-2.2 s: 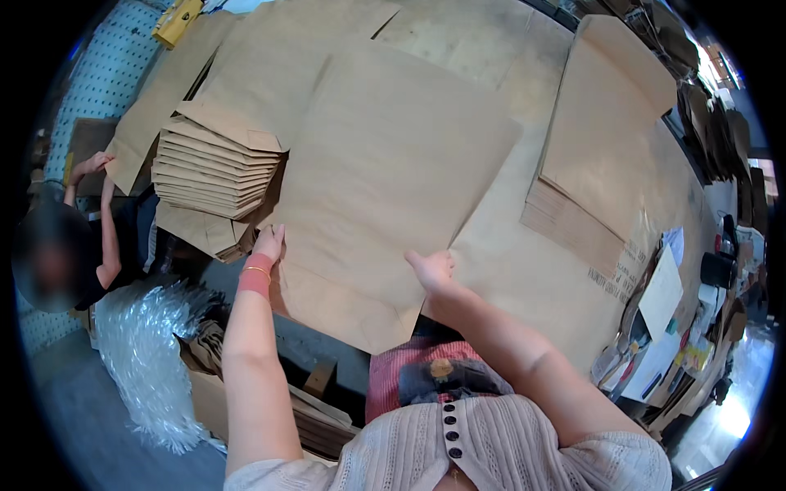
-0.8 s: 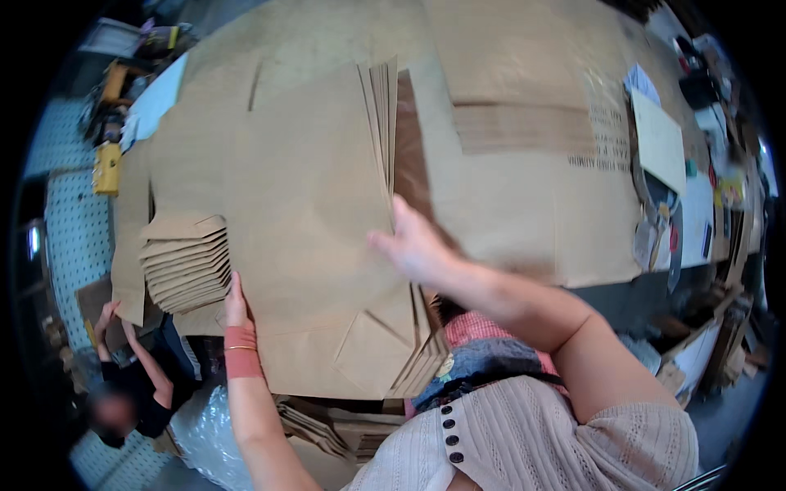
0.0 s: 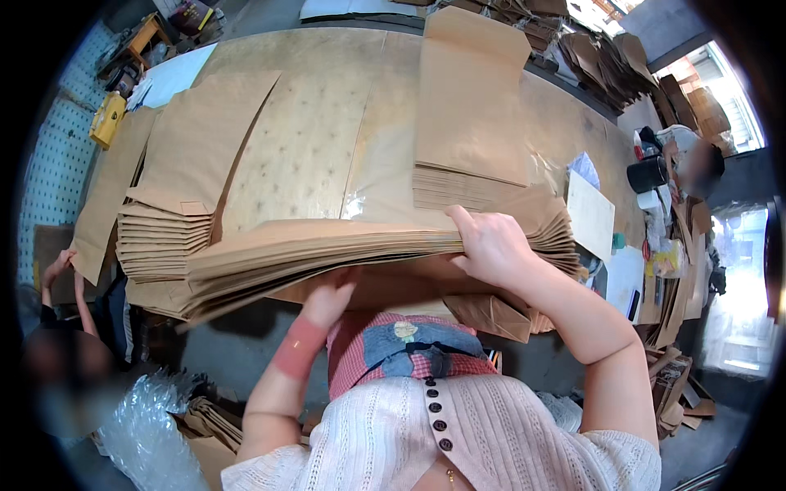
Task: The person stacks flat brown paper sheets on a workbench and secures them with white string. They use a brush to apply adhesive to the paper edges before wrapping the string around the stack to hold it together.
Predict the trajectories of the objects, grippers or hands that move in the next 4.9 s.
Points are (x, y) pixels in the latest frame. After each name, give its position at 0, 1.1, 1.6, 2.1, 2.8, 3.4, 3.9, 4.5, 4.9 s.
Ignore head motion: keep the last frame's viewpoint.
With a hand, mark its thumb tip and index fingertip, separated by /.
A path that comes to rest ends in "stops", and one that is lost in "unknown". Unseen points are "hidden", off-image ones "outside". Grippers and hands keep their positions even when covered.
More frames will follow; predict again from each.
stack of brown paper bags: (381, 255) (423, 269) (456, 209) (455, 84) (444, 184) (442, 203) (457, 183) (475, 157) (479, 112)
left hand: (357, 275)/(354, 269) (226, 265)/(229, 249) (187, 202)/(179, 199) (320, 213)/(313, 196) (412, 306)/(407, 310) (415, 232)/(406, 209) (381, 115)/(381, 111) (398, 105)/(394, 103) (407, 42)/(403, 47)
right hand: (457, 256)/(460, 220) (510, 269)/(508, 242) (544, 194)/(554, 177) (525, 83)/(525, 80) (435, 257)/(431, 257) (469, 279)/(471, 275) (497, 219)/(499, 228) (511, 171)/(522, 164) (529, 104)/(530, 100)

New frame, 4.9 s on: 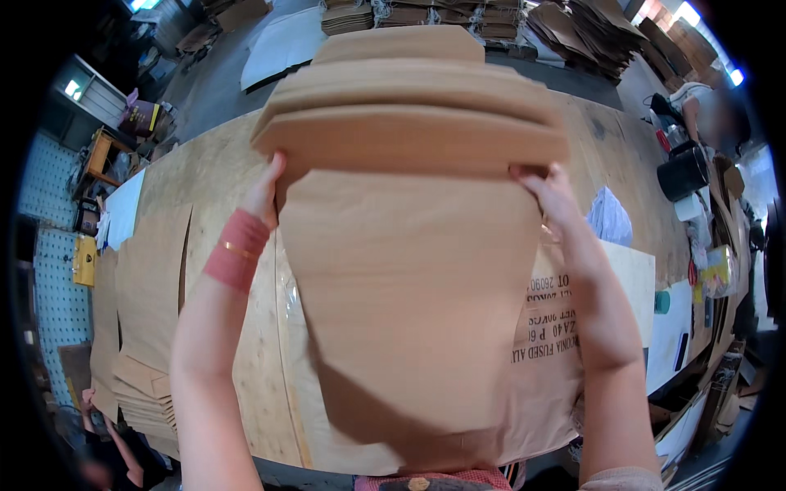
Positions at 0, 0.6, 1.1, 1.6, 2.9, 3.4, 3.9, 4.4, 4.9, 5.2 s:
stack of brown paper bags: (411, 264) (408, 246) (345, 265) stops
stack of brown paper bags: (150, 313) (150, 313) (150, 313) (150, 313) (160, 344) (157, 355) (162, 359) (206, 391) (267, 385) (284, 364)
left hand: (280, 149)/(294, 145) (282, 106)/(310, 98) (334, 348)/(307, 325) (253, 438)/(227, 431) (157, 419)/(173, 408) (154, 420)/(172, 410) (156, 420)/(165, 407) (235, 457)/(226, 448) outside/(286, 479) (218, 440)/(244, 435)
right hand: (517, 173)/(518, 161) (475, 103)/(494, 94) (479, 280)/(471, 249) (310, 435)/(291, 416) (149, 368)/(148, 357) (154, 395)/(148, 379) (159, 400)/(149, 376) (226, 429)/(206, 416) (297, 429)/(303, 403) (320, 387)/(326, 355)

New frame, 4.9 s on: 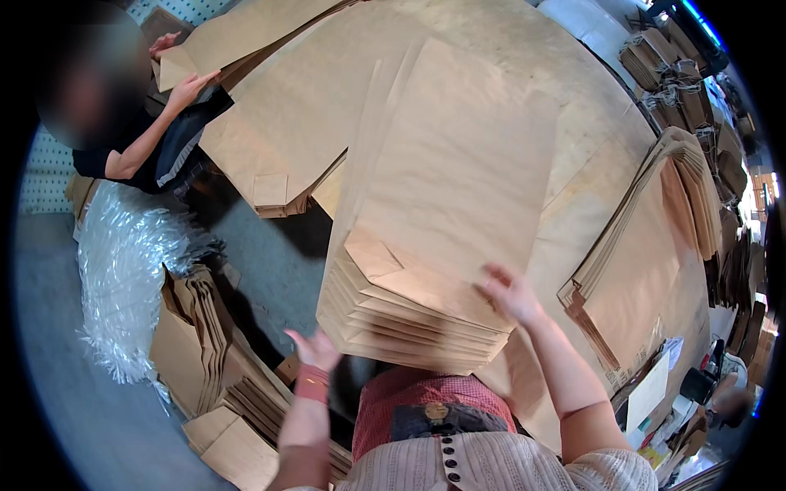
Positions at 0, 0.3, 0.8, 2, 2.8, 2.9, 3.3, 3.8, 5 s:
stack of brown paper bags: (440, 215) (442, 211) (429, 215) (531, 234) (530, 323) (532, 341) (523, 338) (525, 349) (588, 284)
left hand: (300, 329)/(338, 308) (320, 211)/(330, 229) (357, 252)/(351, 243) (506, 341)/(505, 340) (480, 258)/(490, 253) (475, 280)/(486, 277) (471, 243)/(517, 235) (427, 227)/(432, 230) (497, 349)/(493, 349)
right hand: (484, 283)/(495, 266) (504, 265)/(528, 249) (487, 274)/(508, 272) (652, 345)/(675, 308) (608, 411)/(620, 406) (611, 428)/(623, 423) (600, 422)/(616, 405) (602, 430)/(610, 427) (616, 357)/(630, 343)

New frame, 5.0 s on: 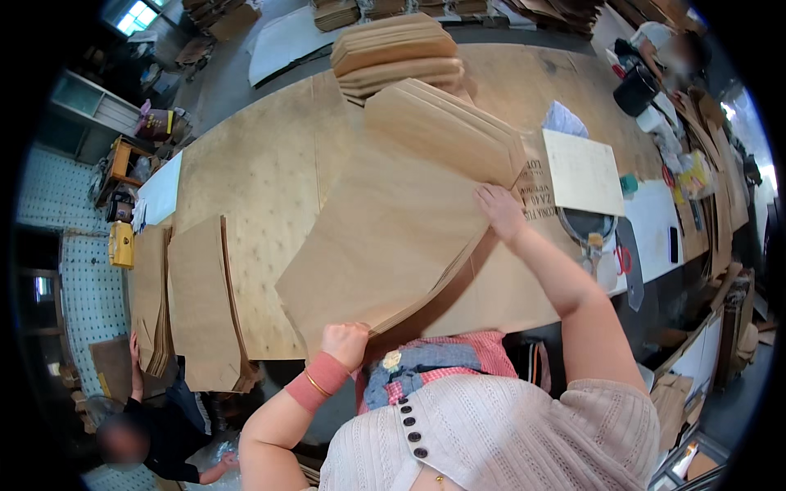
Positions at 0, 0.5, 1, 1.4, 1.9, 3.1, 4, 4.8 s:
stack of brown paper bags: (399, 215) (405, 223) (445, 242) (448, 223) (452, 211) (432, 195) (434, 169) (421, 163)
left hand: (355, 336)/(354, 337) (399, 353)/(395, 357) (424, 269)/(412, 246) (397, 156)/(393, 152) (390, 156)/(389, 150) (327, 125)/(326, 120) (386, 165)/(371, 146) (216, 463)/(220, 483)
right hand: (486, 212)/(476, 193) (427, 297)/(423, 295) (502, 296)/(502, 289) (515, 220)/(513, 223) (528, 183)/(530, 189) (464, 102)/(466, 99) (393, 76)/(381, 58) (340, 223)/(327, 213)

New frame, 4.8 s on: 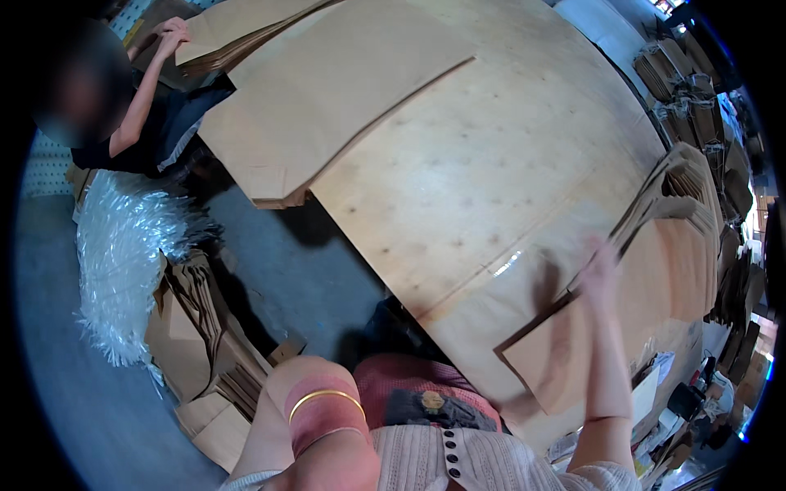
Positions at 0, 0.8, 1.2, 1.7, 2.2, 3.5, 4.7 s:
stack of brown paper bags: (325, 98) (313, 109) (316, 110) (373, 215) (357, 239) (449, 219) (439, 252)
left hand: outside (148, 449)/(127, 464) (217, 326)/(193, 306) (299, 207)/(304, 204) (284, 211)/(289, 199) (328, 121)/(330, 105) (272, 160)/(268, 135)
right hand: (580, 259)/(586, 239) (334, 140)/(338, 143) (343, 164)/(350, 163) (424, 307)/(432, 300) (414, 318)/(416, 307) (588, 275)/(611, 260) (568, 282)/(583, 263)

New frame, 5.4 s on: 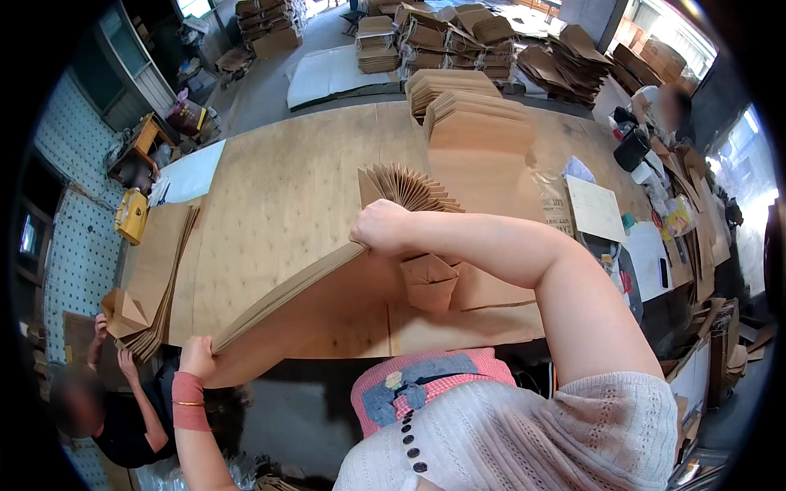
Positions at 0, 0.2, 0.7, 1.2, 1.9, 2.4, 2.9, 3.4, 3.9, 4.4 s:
stack of brown paper bags: (325, 295) (323, 294) (314, 297) (394, 316) (506, 159) (476, 234) (490, 246) (492, 268) (498, 266) (501, 269)
left hand: (220, 354)/(210, 351) (217, 354)/(208, 352) (203, 372)/(197, 365) (149, 391)/(143, 380) (525, 315)/(517, 308) (534, 307)/(529, 311) (535, 305)/(522, 300) (444, 297)/(427, 288) (453, 312)/(445, 308) (460, 307)/(458, 321)
right hand: (375, 247)/(370, 243) (373, 246)/(366, 239) (376, 244)/(370, 238) (506, 265)/(500, 246) (544, 123)/(534, 108) (526, 253)/(526, 234) (534, 285)/(528, 282) (542, 284)/(541, 277) (545, 272)/(545, 269) (546, 267)/(541, 267)

